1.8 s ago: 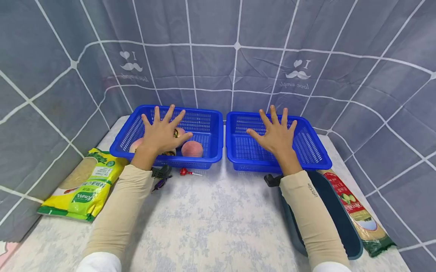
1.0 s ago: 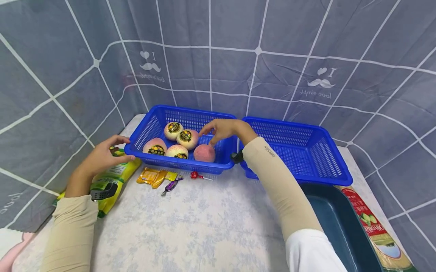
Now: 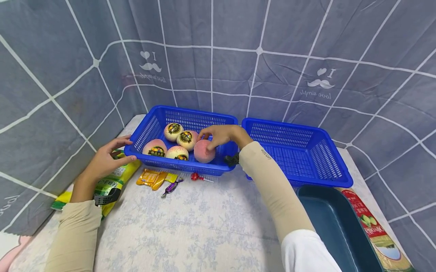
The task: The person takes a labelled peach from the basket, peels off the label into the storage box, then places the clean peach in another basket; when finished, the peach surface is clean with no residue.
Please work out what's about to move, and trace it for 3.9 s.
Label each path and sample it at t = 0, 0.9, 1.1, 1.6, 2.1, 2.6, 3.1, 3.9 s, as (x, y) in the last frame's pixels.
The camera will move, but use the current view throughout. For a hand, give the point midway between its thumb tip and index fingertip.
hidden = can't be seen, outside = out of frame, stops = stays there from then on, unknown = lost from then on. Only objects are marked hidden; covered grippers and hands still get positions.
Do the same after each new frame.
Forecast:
pink and yellow peach: (204, 151) (249, 196) (252, 213) (250, 212) (245, 200) (244, 196) stops
black and gold sticker label: hidden hidden hidden (257, 223) (246, 202) stops
left hand: (131, 151) (130, 150) (130, 149) (130, 148) (129, 149) (184, 170) (244, 199) (244, 197)
right hand: (201, 146) (248, 192) (252, 208) (249, 205) (247, 190) (246, 193) (248, 194) (252, 197)

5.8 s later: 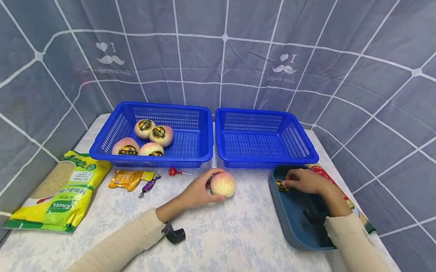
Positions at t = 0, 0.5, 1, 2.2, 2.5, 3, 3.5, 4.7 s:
pink and yellow peach: (223, 185) (224, 187) (238, 137) (241, 148) (239, 152) stops
left hand: (222, 185) (223, 187) (234, 137) (237, 147) (235, 152) (232, 138) (139, 136) (97, 152)
right hand: (284, 183) (313, 150) (312, 155) (312, 156) (312, 156) (312, 155) (310, 146) (159, 128)

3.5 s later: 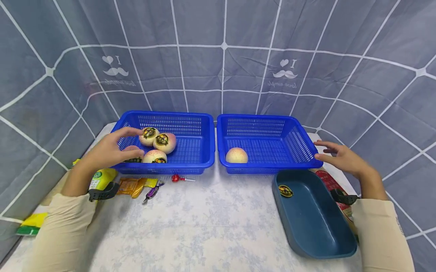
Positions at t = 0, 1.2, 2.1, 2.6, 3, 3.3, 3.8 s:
pink and yellow peach: (165, 143) (164, 144) (165, 144) (181, 137) (229, 172) (239, 207) (237, 206)
black and gold sticker label: (161, 140) (162, 141) (162, 143) (178, 133) (228, 169) (238, 206) (236, 203)
left hand: (141, 142) (103, 159) stops
right hand: (312, 150) (161, 135) (162, 143) (180, 136) (226, 172) (238, 205) (240, 202)

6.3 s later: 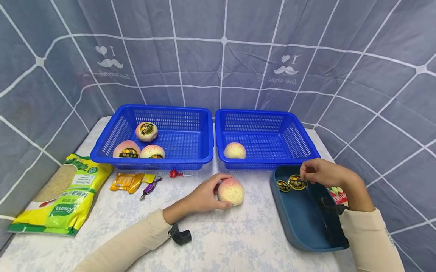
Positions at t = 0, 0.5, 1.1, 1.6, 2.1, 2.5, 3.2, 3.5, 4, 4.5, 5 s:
pink and yellow peach: (231, 193) (231, 193) (231, 193) (231, 193) (239, 130) (249, 104) (236, 132) (234, 136) stops
right hand: (299, 178) (301, 184) (300, 182) (311, 148) (311, 152) (313, 153) (312, 154) (312, 154) (312, 154) (311, 148) (237, 127)

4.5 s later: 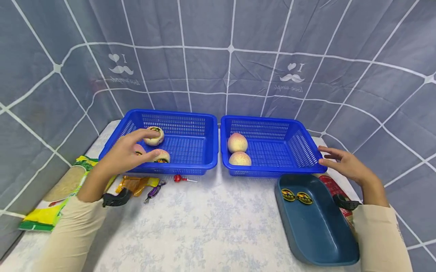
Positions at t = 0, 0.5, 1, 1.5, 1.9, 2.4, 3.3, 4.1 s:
pale yellow peach: (160, 157) (160, 157) (160, 157) (160, 157) (157, 157) (158, 157) (213, 168) (230, 201)
black and gold sticker label: (162, 161) (162, 161) (162, 161) (162, 161) (160, 161) (162, 161) (217, 174) (233, 201)
left hand: (157, 145) (110, 157) (106, 157) stops
right hand: (317, 155) (242, 132) (171, 129) (153, 151) (154, 157) (155, 158) (210, 166) (230, 195)

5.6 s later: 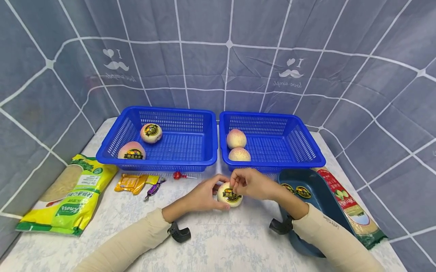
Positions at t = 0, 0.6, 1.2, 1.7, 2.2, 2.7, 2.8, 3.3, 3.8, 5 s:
pale yellow peach: (230, 195) (229, 195) (229, 195) (229, 194) (228, 193) (243, 143) (250, 128) (257, 123) (263, 141) (259, 159)
black and gold sticker label: (232, 194) (283, 186) (292, 205) stops
left hand: (228, 196) (228, 194) (227, 195) (227, 195) (227, 193) (241, 142) (247, 129) (256, 124) (261, 140) (247, 140)
right hand: (232, 191) (287, 180) (291, 199) (289, 200) (307, 163) (314, 156) (315, 156) (316, 155) (316, 156) (316, 158)

